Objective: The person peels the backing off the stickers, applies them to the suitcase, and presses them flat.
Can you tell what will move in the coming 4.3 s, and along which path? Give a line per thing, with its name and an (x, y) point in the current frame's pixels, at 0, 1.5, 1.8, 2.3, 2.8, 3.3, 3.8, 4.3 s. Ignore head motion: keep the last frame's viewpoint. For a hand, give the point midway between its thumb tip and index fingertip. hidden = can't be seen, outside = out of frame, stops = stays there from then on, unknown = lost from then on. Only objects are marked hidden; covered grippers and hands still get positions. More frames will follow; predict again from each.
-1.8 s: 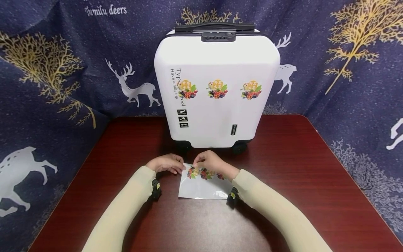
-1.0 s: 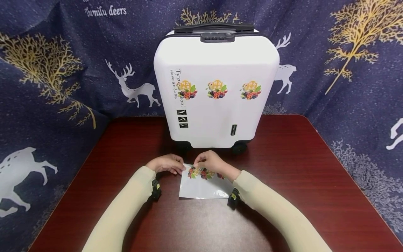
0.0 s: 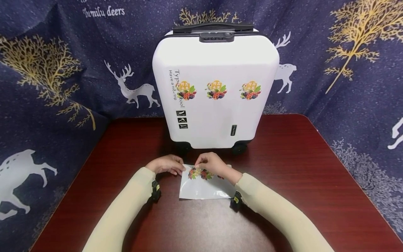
colorful fruit sticker: (195, 172) (197, 173) (196, 173) (194, 167) (193, 161) (191, 157) (189, 149) (188, 141)
right hand: (195, 167) (197, 167) (197, 167) (197, 163) (197, 158) (195, 153) (193, 146) (194, 138)

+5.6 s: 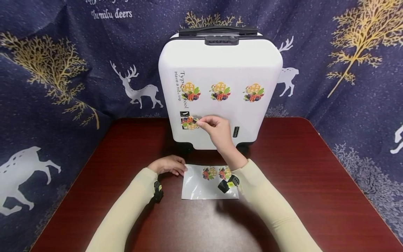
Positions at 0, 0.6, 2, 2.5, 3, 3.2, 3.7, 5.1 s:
colorful fruit sticker: (190, 123) (191, 123) (190, 115) stops

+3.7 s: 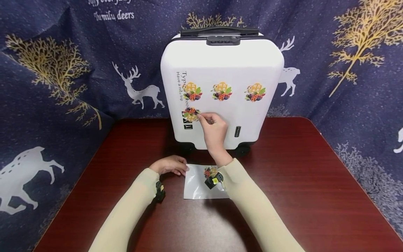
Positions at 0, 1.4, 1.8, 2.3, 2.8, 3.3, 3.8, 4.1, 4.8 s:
right hand: (198, 114) (198, 116) (199, 117) (201, 121) (203, 129) (208, 139) (212, 151) (213, 156) (213, 164)

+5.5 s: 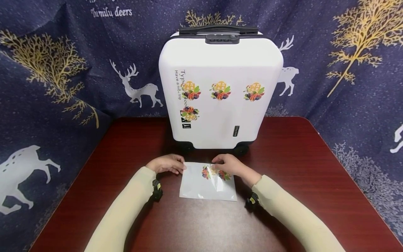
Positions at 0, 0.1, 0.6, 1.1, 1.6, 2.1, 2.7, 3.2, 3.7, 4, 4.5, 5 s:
left hand: (184, 168) (184, 168) (184, 167) (187, 166) (196, 164) (202, 164) (201, 167) stops

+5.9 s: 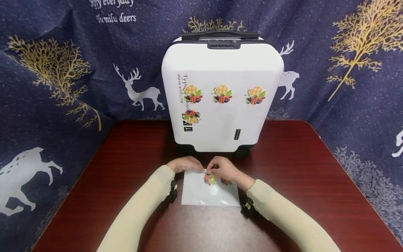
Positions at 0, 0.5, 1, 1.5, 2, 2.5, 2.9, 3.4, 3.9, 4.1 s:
right hand: (207, 172) (208, 172) (209, 173) (210, 174) (211, 174) (212, 175) (214, 176) (215, 178) (218, 179) (218, 178)

